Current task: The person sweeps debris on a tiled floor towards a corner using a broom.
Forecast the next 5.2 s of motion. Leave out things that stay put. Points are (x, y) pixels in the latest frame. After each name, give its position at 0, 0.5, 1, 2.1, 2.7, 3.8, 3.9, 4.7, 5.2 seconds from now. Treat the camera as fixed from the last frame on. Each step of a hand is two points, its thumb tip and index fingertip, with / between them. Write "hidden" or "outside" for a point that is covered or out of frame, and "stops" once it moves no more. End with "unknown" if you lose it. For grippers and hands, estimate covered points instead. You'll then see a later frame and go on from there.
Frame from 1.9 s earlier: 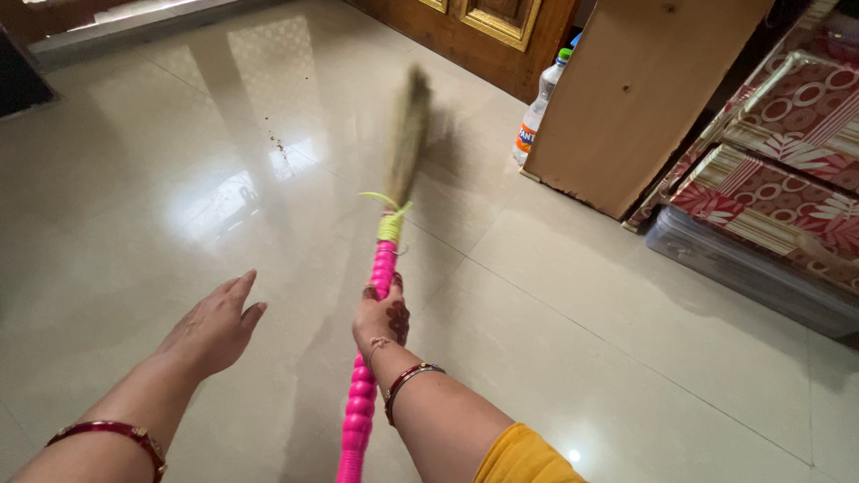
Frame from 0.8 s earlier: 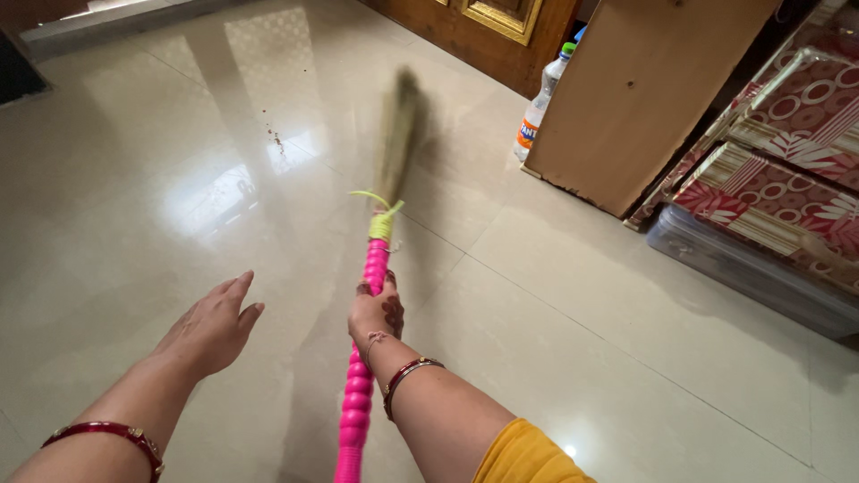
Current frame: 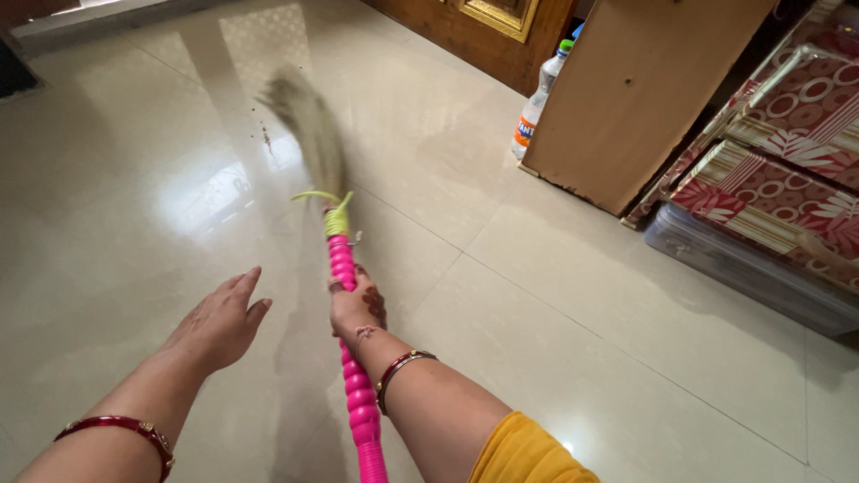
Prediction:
grass broom with pink handle: (338, 235) (377, 245) (353, 231) (354, 233) (332, 230) (310, 194) (313, 188) (390, 174) (353, 170)
left hand: (266, 301)/(253, 267) (261, 302)/(248, 269) (268, 302)/(256, 269) (313, 251)/(295, 220) (305, 226)/(292, 200) (320, 207)/(311, 182) (320, 211)/(311, 184) (287, 200)/(282, 167) (276, 196)/(267, 166)
right hand: (333, 281)/(353, 270) (364, 284)/(377, 281) (356, 274)/(373, 265) (408, 270)/(411, 249) (382, 281)/(388, 258) (343, 237)/(348, 216) (340, 229)/(352, 211) (364, 215)/(382, 218) (337, 211)/(350, 213)

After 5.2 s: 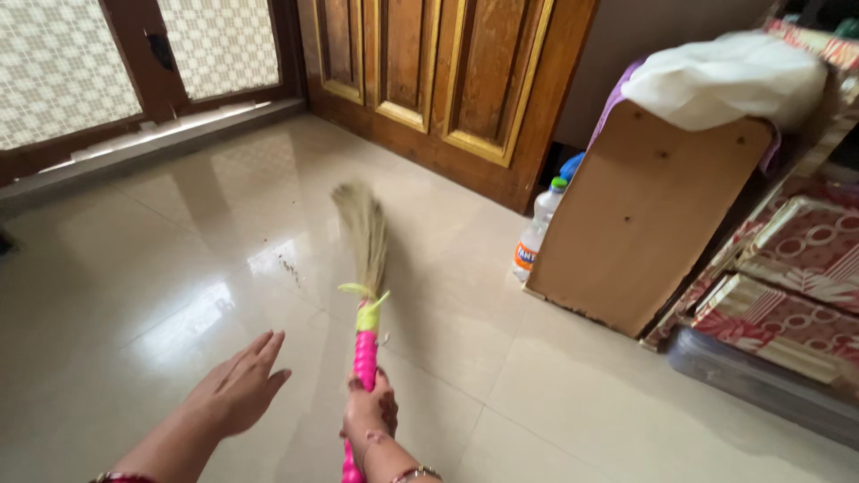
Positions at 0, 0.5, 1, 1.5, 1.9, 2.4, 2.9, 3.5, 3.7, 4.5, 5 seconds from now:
grass broom with pink handle: (366, 322) (412, 334) (416, 322) (371, 332) (384, 317) (384, 335) (364, 330) (395, 336) (368, 342) (259, 378) (280, 355)
left hand: (287, 370)/(275, 332) (304, 360)/(293, 322) (288, 365)/(278, 329) (284, 368)/(275, 332) (283, 368)/(272, 331) (273, 369)/(261, 333) (274, 369)/(264, 333) (271, 371)/(261, 332) (271, 371)/(261, 332) (241, 378)/(231, 340) (237, 384)/(226, 345)
right hand: (353, 373)/(366, 369) (388, 368)/(397, 374) (397, 360)/(410, 356) (358, 373)/(373, 368) (369, 362)/(394, 348) (370, 379)/(388, 370) (357, 378)/(379, 361) (381, 383)/(398, 373) (363, 393)/(387, 373) (313, 429)/(317, 388) (323, 404)/(328, 368)

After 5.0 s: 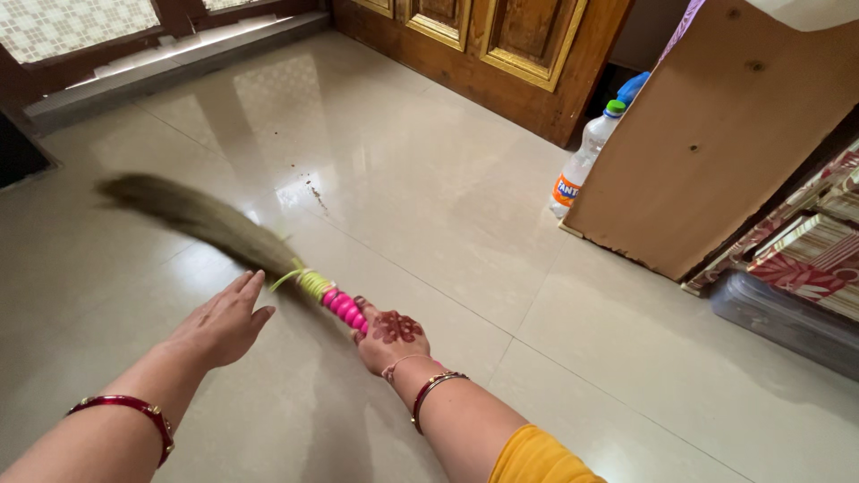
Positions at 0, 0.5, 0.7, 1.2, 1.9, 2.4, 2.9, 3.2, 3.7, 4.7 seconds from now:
grass broom with pink handle: (311, 282) (278, 333) (284, 334) (339, 274) (402, 253) (359, 262) (387, 222) (355, 188) (373, 229) (388, 203)
left hand: (270, 308)/(258, 270) (279, 306)/(267, 270) (285, 307)/(273, 272) (297, 312)/(288, 274) (313, 296)/(299, 266) (304, 262)/(292, 227) (323, 225)/(318, 199) (324, 206)/(316, 175) (321, 220)/(317, 194) (242, 224)/(233, 198)
right hand: (355, 331)/(359, 297) (341, 369)/(335, 331) (345, 370)/(340, 335) (381, 328)/(385, 292) (445, 294)/(439, 267) (413, 303)/(407, 276) (423, 267)/(424, 242) (381, 238)/(391, 216) (371, 262)/(398, 260) (362, 242)/(393, 238)

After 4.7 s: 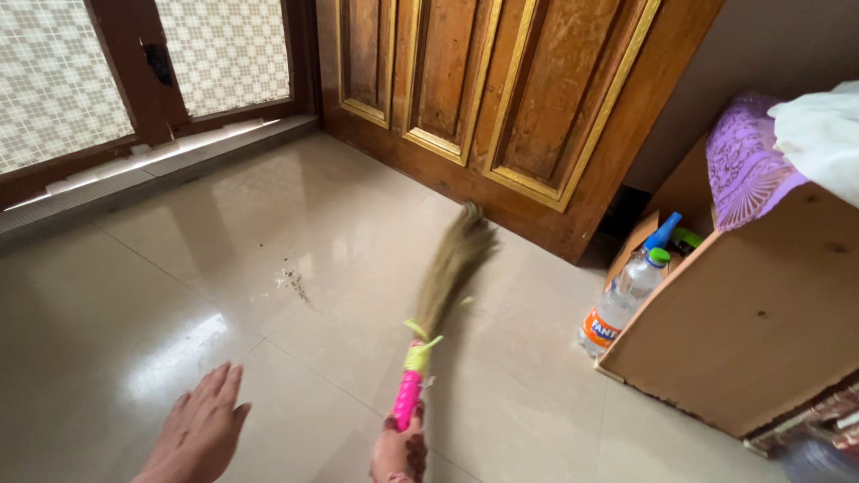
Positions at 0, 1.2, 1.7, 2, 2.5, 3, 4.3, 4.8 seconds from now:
grass broom with pink handle: (417, 353) (417, 332) (410, 312) (400, 328) (413, 320) (434, 312) (423, 298) (424, 300)
left hand: (246, 404)/(234, 366) (275, 372)/(266, 336) (275, 374)/(267, 334) (267, 374)/(260, 335) (310, 365)/(305, 327) (354, 363)/(350, 327) (335, 371)/(331, 339) (326, 375)/(323, 343)
right hand: (392, 409)/(425, 395) (395, 373)/(409, 364) (393, 354)/(411, 343) (390, 368)/(403, 358) (399, 358)/(408, 354) (416, 349)/(427, 344) (422, 338)/(437, 324) (420, 340)/(429, 330)

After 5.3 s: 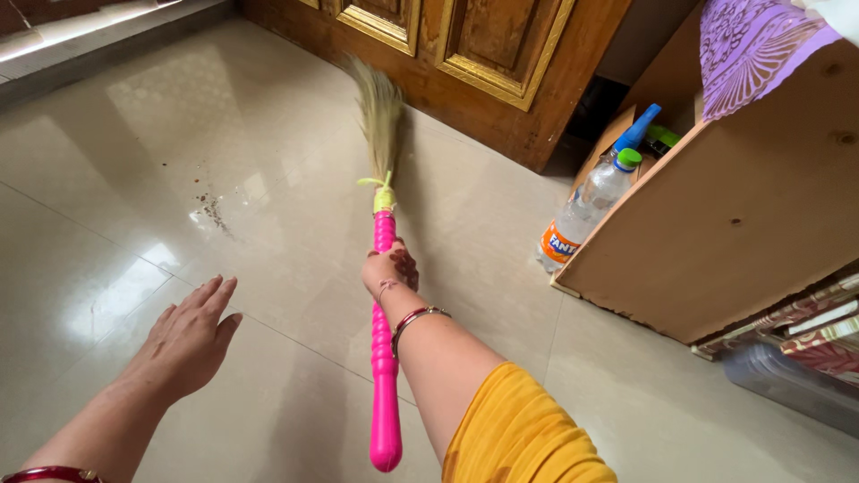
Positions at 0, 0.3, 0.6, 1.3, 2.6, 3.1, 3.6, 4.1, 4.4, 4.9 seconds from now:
grass broom with pink handle: (384, 212) (363, 211) (366, 212) (316, 260) (196, 300) (138, 307) (121, 310) (14, 306) outside (72, 271)
left hand: (235, 316)/(228, 278) (236, 319)/(230, 282) (237, 320)/(230, 281) (223, 321)/(217, 281) (143, 345)/(125, 306) (102, 353)/(79, 310) (63, 356)/(40, 313) (29, 375)/outside (22, 378)/outside (36, 374)/(4, 329)
right hand: (371, 251)/(384, 245) (359, 255)/(370, 246) (360, 259)/(372, 251) (316, 310)/(333, 294) (214, 360)/(240, 331) (216, 364)/(238, 331) (185, 373)/(205, 335) (70, 388)/(85, 341) (61, 399)/(68, 358) (116, 349)/(138, 310)

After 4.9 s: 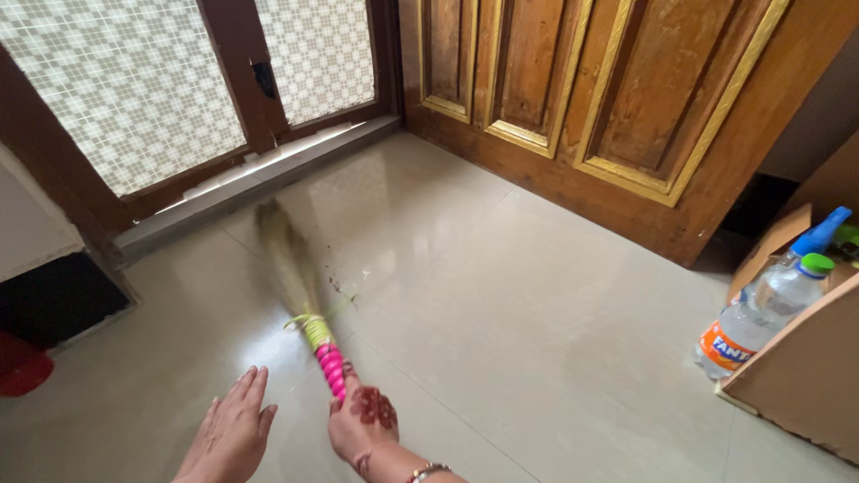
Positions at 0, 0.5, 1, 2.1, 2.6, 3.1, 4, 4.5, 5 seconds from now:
grass broom with pink handle: (317, 333) (331, 360) (327, 381) (407, 390) (426, 385) (457, 340) (416, 335) (410, 304) (382, 294)
left hand: (271, 410)/(258, 371) (291, 408)/(279, 369) (328, 400)/(315, 361) (390, 416)/(380, 376) (388, 411)/(378, 372) (411, 382)/(399, 347) (408, 328)/(403, 296) (409, 287)/(402, 264) (411, 288)/(403, 264)
right hand: (337, 399)/(349, 369) (367, 418)/(372, 386) (374, 432)/(371, 398) (464, 441)/(456, 401) (484, 444)/(477, 399) (506, 386)/(498, 354) (465, 374)/(451, 346) (444, 342)/(445, 312) (422, 334)/(423, 313)

